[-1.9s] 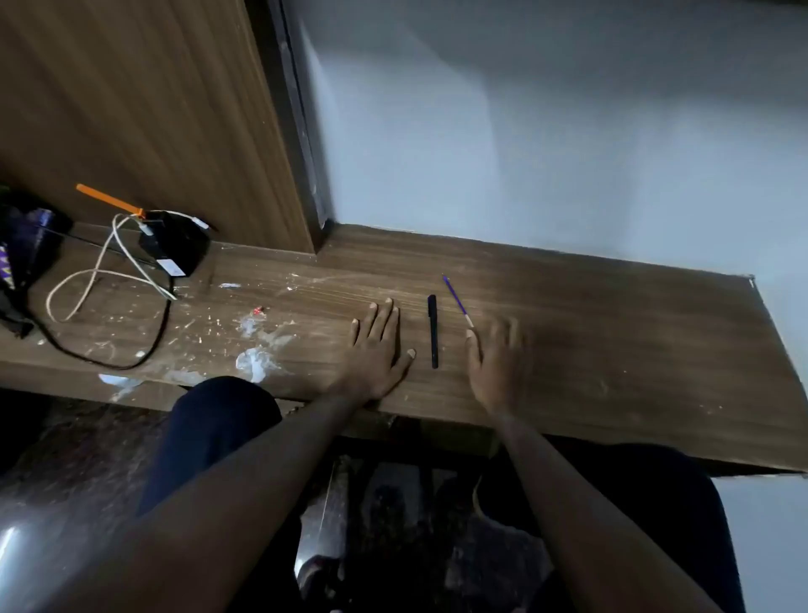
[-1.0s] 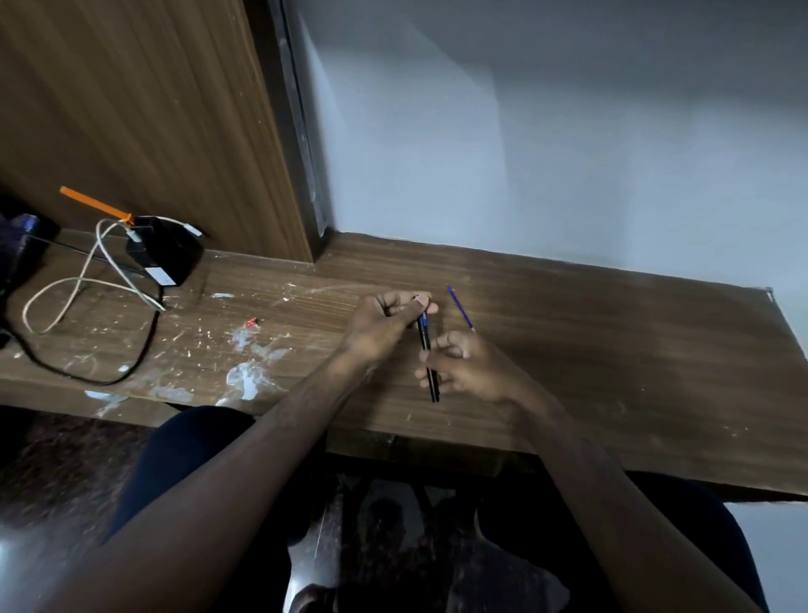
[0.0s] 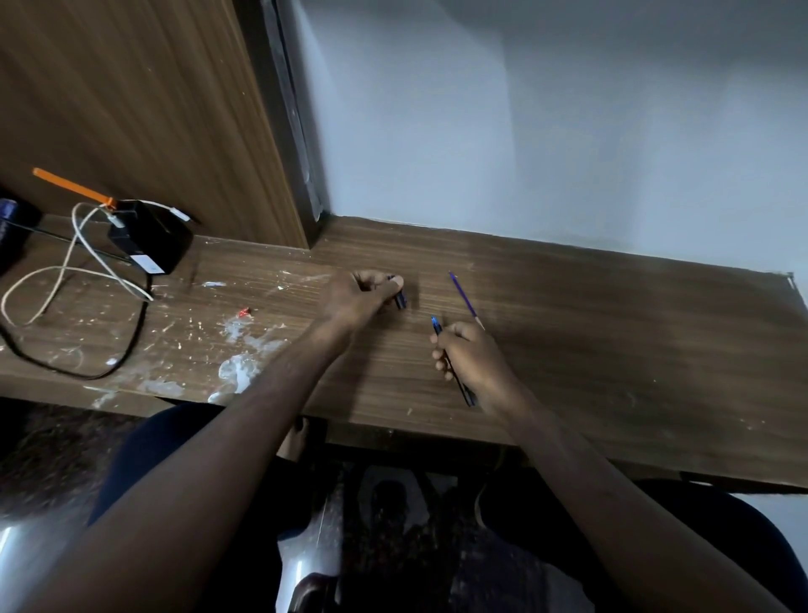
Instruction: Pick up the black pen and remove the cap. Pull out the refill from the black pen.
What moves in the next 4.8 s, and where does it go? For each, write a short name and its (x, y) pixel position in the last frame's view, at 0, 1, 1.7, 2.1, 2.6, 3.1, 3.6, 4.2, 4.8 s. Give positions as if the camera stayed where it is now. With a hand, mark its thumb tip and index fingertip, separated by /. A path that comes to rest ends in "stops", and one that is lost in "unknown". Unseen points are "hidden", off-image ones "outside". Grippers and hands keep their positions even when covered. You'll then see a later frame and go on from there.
black pen barrel: (461, 383) (434, 337) (436, 341) (436, 343) (438, 344) (442, 346) (447, 350) (464, 365) (462, 355)
black pen cap: (398, 294) (398, 325) stops
pen grip section with blue tip: (437, 327) (422, 281) (423, 285) (423, 287) (425, 288) (426, 289) (418, 284) (404, 304) (391, 288)
black and clear ink refill: hidden hidden hidden hidden hidden hidden (426, 307) (437, 307) (426, 325)
left hand: (399, 280)/(395, 291) (419, 276)/(431, 275) (423, 279)/(433, 280) (424, 282)/(434, 283) (426, 281)/(436, 281) (428, 281)/(438, 279) (418, 271)/(429, 273) (436, 300)/(426, 323) (418, 292)/(406, 305)
right hand: (440, 338)/(430, 343) (427, 333)/(419, 333) (421, 317)/(430, 319) (431, 307)/(425, 320) (428, 313)/(423, 320) (422, 314)/(426, 314) (427, 329)/(430, 328) (446, 323)/(432, 332) (445, 353)/(450, 373)

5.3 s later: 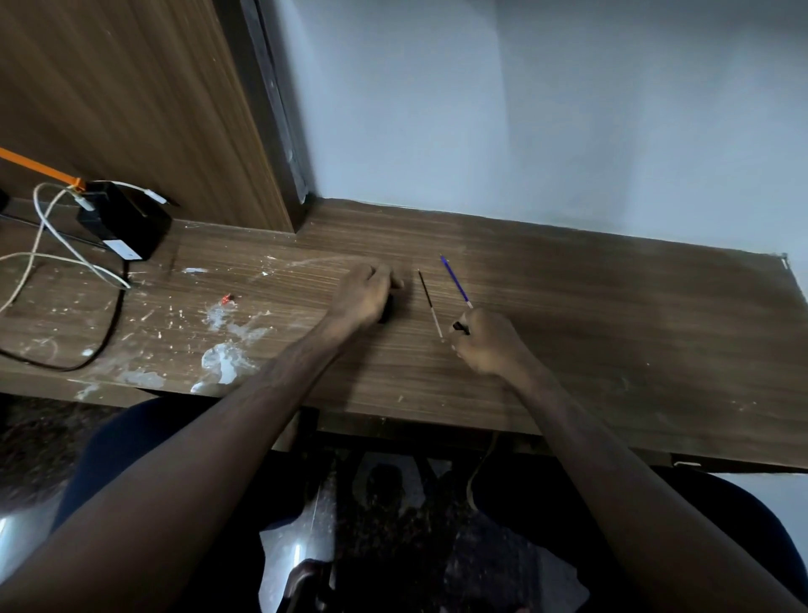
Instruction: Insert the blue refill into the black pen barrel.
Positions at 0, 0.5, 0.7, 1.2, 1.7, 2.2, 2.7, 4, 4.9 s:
black pen barrel: (461, 329) (434, 361) (434, 359) (435, 359) (440, 358) (439, 368) (417, 302) (406, 290) (401, 285)
pen grip section with blue tip: (396, 296) (412, 321) (412, 325) (421, 338) (421, 338) (421, 338) (421, 338) (421, 338) (429, 300)
blue ink refill: (457, 282) (457, 282) (457, 282) (461, 288) (452, 293) (457, 297) (458, 276) (407, 240) (406, 260)
left hand: (386, 270)/(404, 292) (416, 331)/(406, 326) (418, 333)/(404, 329) (436, 366)/(409, 367) (440, 380)/(418, 363) (439, 379)/(416, 359) (411, 314)/(404, 296) (405, 305)/(404, 294) (402, 291)/(396, 301)
right hand: (455, 331)/(459, 345) (415, 351)/(435, 339) (416, 352)/(441, 341) (479, 308)/(485, 306) (469, 314)/(477, 316) (468, 313)/(478, 312) (455, 295)/(459, 294) (428, 289)/(433, 279) (434, 296)/(432, 287)

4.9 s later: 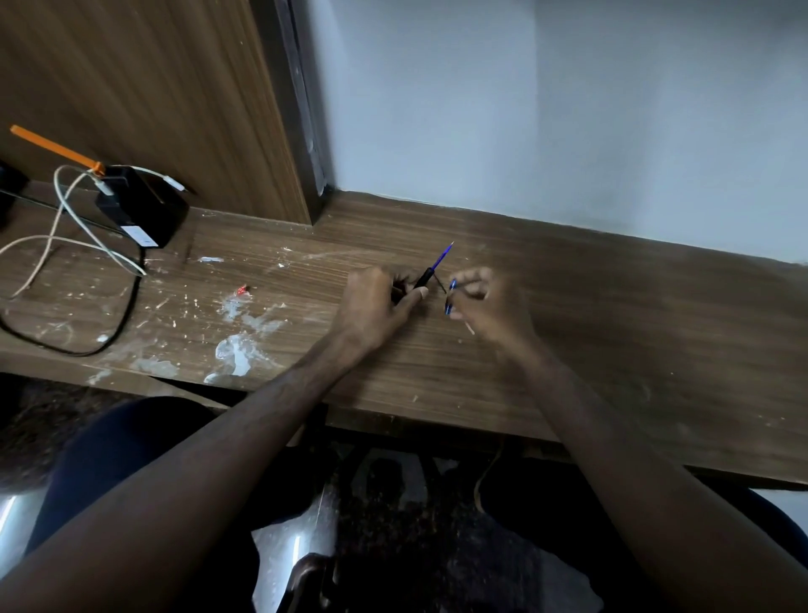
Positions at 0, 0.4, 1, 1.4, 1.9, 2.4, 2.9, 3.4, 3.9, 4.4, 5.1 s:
black pen barrel: (422, 282) (420, 286) (422, 290) (422, 289) (425, 292) (427, 290) (432, 291) (435, 296) (438, 293) (437, 294) (441, 300)
pen grip section with blue tip: (449, 298) (484, 245) (474, 252) (478, 251) (462, 264) (456, 269) (454, 266) (456, 272) (457, 268) (457, 268) (462, 272)
blue ink refill: (442, 257) (447, 264) (449, 271) (448, 271) (444, 276) hidden hidden hidden hidden hidden hidden
left hand: (422, 288)/(416, 298) (420, 292)/(418, 295) (422, 296)/(427, 289) (420, 295)/(425, 286) (425, 297)/(429, 290) (427, 292)/(431, 289) (430, 294)/(432, 300) (433, 300)/(416, 318) (436, 299)/(425, 317) (437, 300)/(421, 315) (438, 307)/(424, 326)
right hand: (454, 294)/(452, 285) (490, 243)/(498, 238) (479, 251)/(483, 246) (484, 249)/(488, 245) (462, 263)/(469, 259) (449, 267)/(453, 274) (462, 255)/(452, 260) (458, 255)/(462, 270) (464, 253)/(463, 264) (465, 258)/(452, 258) (470, 253)/(454, 261)

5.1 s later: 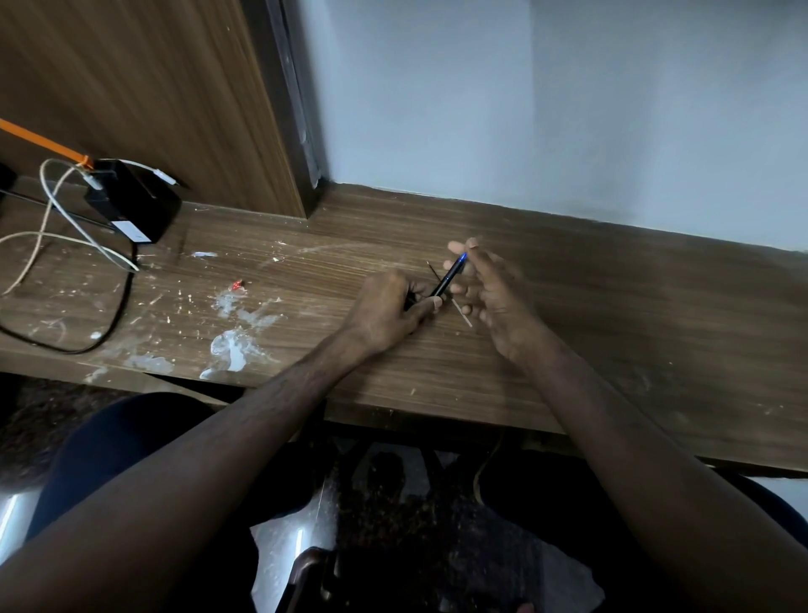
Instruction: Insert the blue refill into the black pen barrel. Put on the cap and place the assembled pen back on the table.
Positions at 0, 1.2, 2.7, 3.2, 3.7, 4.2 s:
black pen barrel: (437, 292) (435, 317) (439, 348) (440, 348) (439, 334) (445, 329)
black pen cap: (400, 295) (400, 295) (404, 267) (409, 272) (414, 276) (427, 270)
pen grip section with blue tip: (458, 263) (447, 270) (422, 300) (420, 300) hidden hidden
left hand: (434, 299)/(420, 318) (444, 307)/(435, 322) (409, 264)/(404, 255) (416, 269)/(408, 261) (414, 263)/(411, 261) (429, 264)/(426, 257)
right hand: (466, 244)/(451, 252) (443, 259)/(442, 268) (418, 312)/(415, 316) (418, 312)/(415, 317) (418, 317)/(428, 308) (434, 307)/(432, 304)

